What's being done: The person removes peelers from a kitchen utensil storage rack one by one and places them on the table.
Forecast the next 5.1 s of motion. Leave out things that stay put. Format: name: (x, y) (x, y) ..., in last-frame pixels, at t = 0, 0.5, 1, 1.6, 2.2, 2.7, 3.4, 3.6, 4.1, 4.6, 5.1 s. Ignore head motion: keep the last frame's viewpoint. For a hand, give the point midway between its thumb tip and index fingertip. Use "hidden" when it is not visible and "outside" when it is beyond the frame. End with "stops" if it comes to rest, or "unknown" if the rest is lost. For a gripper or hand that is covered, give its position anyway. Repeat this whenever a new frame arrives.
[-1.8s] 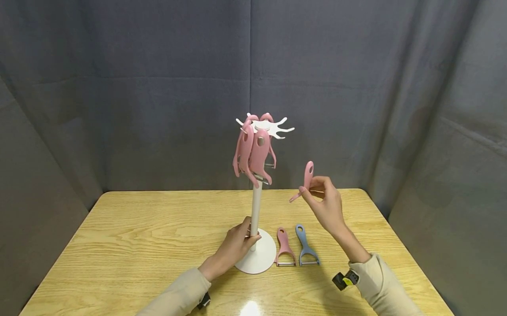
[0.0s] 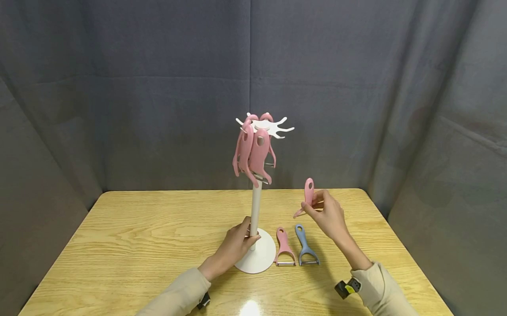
pink peeler: (308, 200) (309, 204) (310, 207) (312, 210) (316, 217) (317, 222) (321, 230) (322, 232) (323, 236) stops
right hand: (305, 200) (305, 204) (307, 207) (310, 210) (313, 217) (314, 221) (318, 229) (318, 230) (319, 232) (320, 234) (322, 237)

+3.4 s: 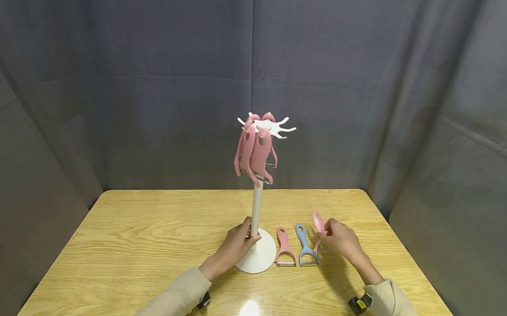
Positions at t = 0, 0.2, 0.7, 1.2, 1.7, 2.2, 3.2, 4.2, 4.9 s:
pink peeler: (322, 231) (322, 233) (323, 236) (324, 237) (325, 240) (325, 242) stops
right hand: (319, 229) (319, 230) (320, 232) (321, 234) (322, 237) (323, 240) (322, 240) (324, 234) (322, 228)

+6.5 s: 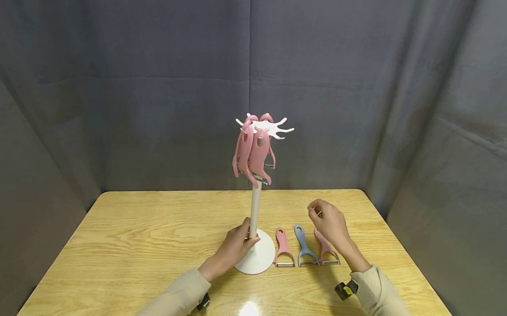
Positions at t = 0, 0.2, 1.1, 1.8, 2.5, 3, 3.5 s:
right hand: (307, 206) (306, 203) (301, 195) (298, 189) (292, 186) (288, 174) unknown

